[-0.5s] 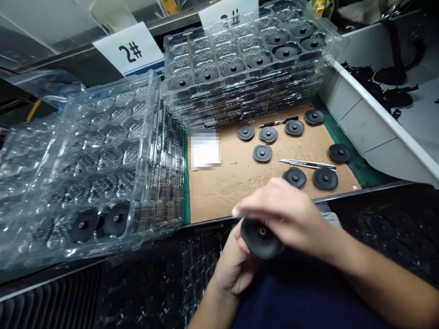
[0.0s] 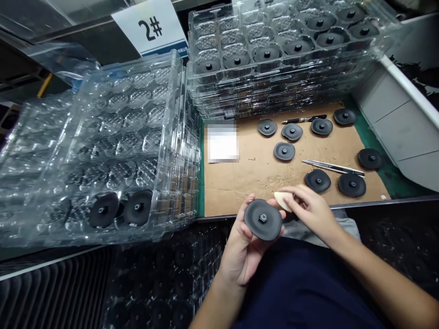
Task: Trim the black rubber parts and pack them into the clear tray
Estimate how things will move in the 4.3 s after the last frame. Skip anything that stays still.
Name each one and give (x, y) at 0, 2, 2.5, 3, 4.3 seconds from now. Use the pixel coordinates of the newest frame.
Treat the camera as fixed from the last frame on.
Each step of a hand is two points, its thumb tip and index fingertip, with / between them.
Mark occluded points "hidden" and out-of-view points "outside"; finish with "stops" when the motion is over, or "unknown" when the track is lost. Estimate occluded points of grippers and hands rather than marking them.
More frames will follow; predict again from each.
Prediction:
black rubber disc: (263, 219) (269, 233) (273, 236) (274, 227) hidden
small cream sponge wedge: (283, 199) (286, 216) (275, 213) (259, 208) (282, 223)
left hand: (246, 226)/(254, 198) (248, 236)/(264, 208) (264, 233)/(272, 211) (260, 229)/(267, 204) unknown
right hand: (285, 200)/(276, 195) (287, 210)/(279, 208) (272, 226)/(257, 222) (283, 211)/(268, 209) (306, 236)/(290, 232)

